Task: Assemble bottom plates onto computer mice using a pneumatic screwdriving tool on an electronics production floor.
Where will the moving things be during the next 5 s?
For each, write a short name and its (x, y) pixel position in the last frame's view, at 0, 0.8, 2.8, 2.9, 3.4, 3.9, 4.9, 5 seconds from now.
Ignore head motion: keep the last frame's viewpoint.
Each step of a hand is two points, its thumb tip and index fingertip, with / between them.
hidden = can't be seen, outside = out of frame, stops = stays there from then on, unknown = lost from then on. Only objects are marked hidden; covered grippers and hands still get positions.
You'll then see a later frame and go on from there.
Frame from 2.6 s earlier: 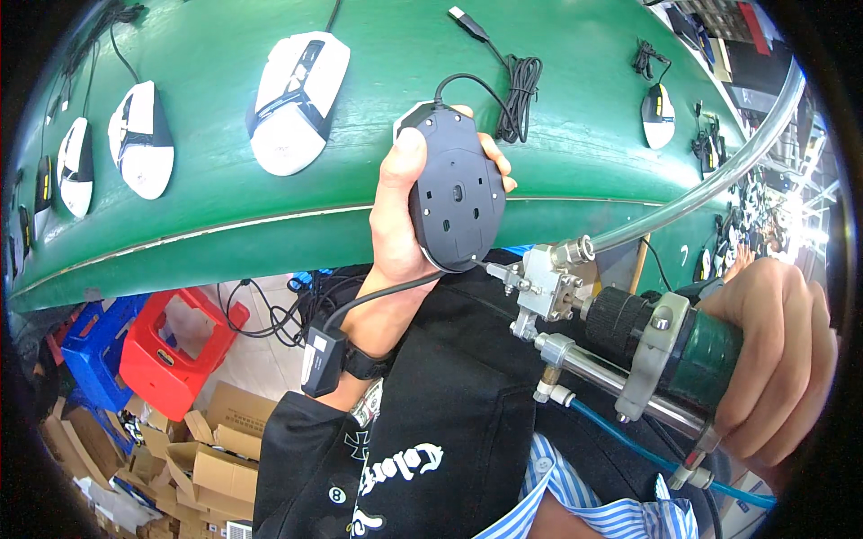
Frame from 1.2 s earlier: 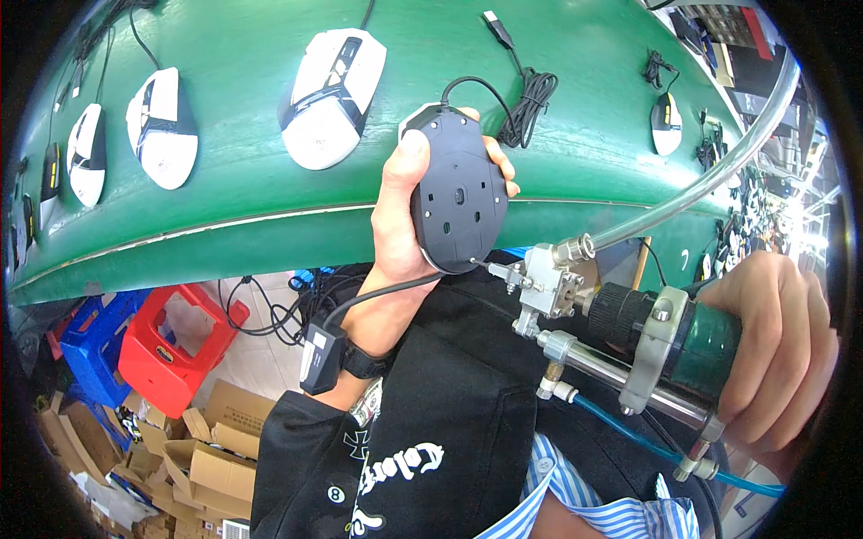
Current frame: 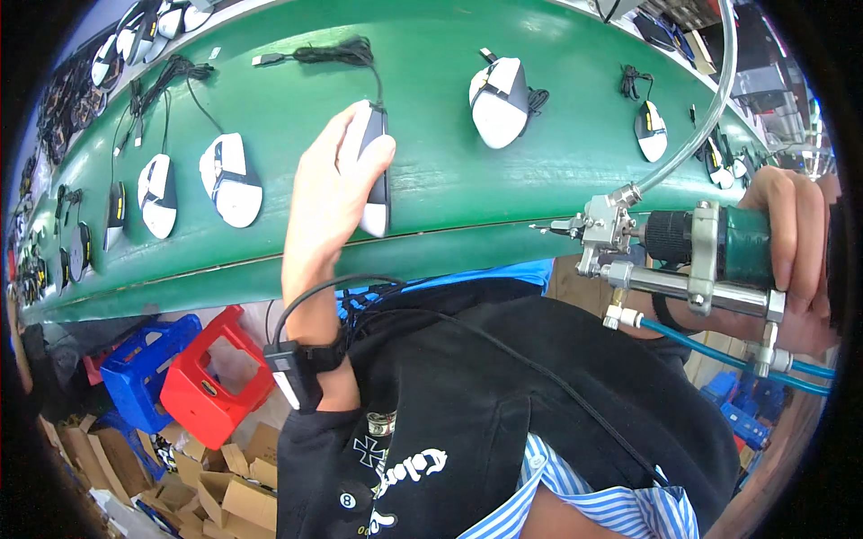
pneumatic screwdriver with green body: (694, 243) (506, 97) (651, 220) (584, 203) (563, 195) (604, 291) (624, 228) (598, 207)
white and black wired mouse: (371, 168) (371, 203) (357, 203) (344, 210) (346, 208) (334, 210) stops
left hand: (397, 154)/(360, 104) (346, 160)/(407, 149) (326, 156)/(378, 152) (317, 163)/(367, 157) (335, 155)/(374, 148) (305, 166)/(361, 153) (295, 172)/(353, 157) (295, 171)/(356, 157)

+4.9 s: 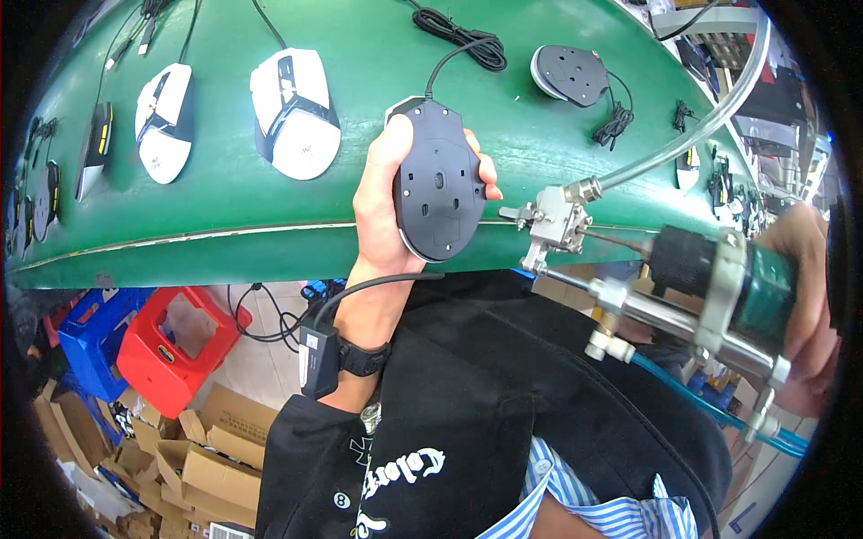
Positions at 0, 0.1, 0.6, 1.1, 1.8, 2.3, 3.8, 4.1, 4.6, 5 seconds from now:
pneumatic screwdriver with green body: (708, 274) (683, 247) (653, 240) (661, 211) (678, 96) (603, 60) (740, 225) (614, 202) (759, 327) (610, 287)
white and black wired mouse: (437, 179) (443, 177) (448, 174) (494, 167) stops
white and black wired mouse: (295, 113) (295, 113) (295, 113) (295, 113) (381, 169) (390, 176) (376, 161) (369, 168) (374, 159) (364, 164)
left hand: (389, 118)/(458, 123) (394, 117)/(464, 123) (401, 111)/(470, 122) (367, 88)/(293, 28) (313, 117)/(397, 88) (339, 119)/(416, 99) (317, 107)/(392, 88) (312, 107)/(383, 88) (305, 113)/(383, 90) (298, 116)/(377, 89)

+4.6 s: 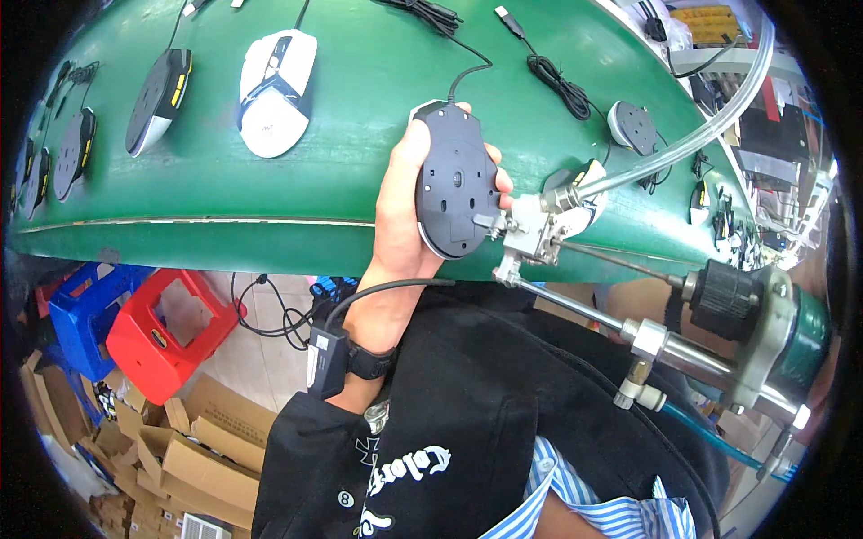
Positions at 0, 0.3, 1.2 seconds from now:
pneumatic screwdriver with green body: (748, 317) (642, 297) (687, 239)
white and black wired mouse: (454, 179) (444, 182) (422, 188)
left hand: (399, 126)/(464, 116) (391, 128)/(459, 115) (373, 139)/(430, 118)
right hand: (799, 403)/(794, 402) (779, 391)/(779, 385) unknown

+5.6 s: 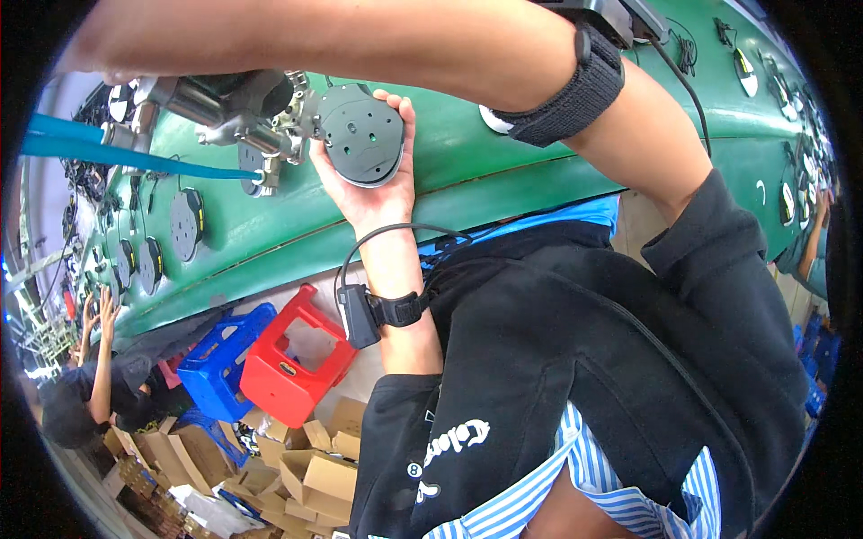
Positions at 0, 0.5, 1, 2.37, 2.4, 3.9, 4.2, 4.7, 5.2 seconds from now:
pneumatic screwdriver with green body: hidden (226, 118) (322, 7) (369, 2) (366, 4) (342, 163) (369, 173) hidden hidden
white and black wired mouse: (360, 135) (360, 143) (367, 143) (382, 146) (382, 146) (404, 167) (406, 171) (542, 86) (542, 86)
white and black wired mouse: (252, 164) (252, 164) (252, 164) (252, 164) (252, 164) (252, 164) (252, 164) (252, 164) (268, 124)
left hand: (312, 138)/(349, 97) (307, 146)/(343, 103) (300, 140)/(343, 93) (306, 139)/(353, 93) (306, 140)/(354, 93) (339, 143)/(352, 110) (337, 149)/(354, 113) (345, 74)/(310, 57) (299, 140)/(235, 114)

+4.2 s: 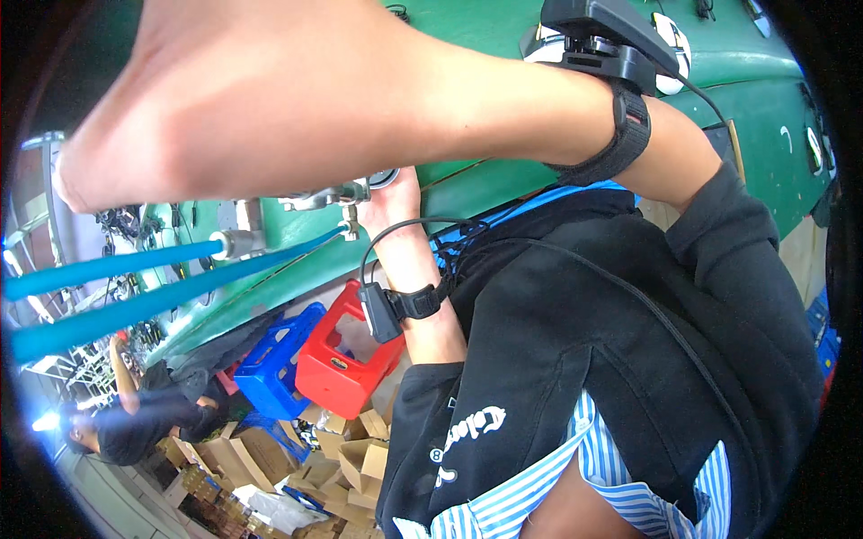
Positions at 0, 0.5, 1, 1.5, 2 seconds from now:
pneumatic screwdriver with green body: (290, 202) outside outside outside (199, 69)
white and black wired mouse: (382, 175) (472, 72) stops
white and black wired mouse: (277, 171) (277, 171) (274, 150) (332, 129) (351, 140)
left hand: (335, 162)/(343, 129) (323, 99)/(291, 91) (307, 157)/(247, 145) (284, 133)/(339, 90) (312, 137)/(358, 98)

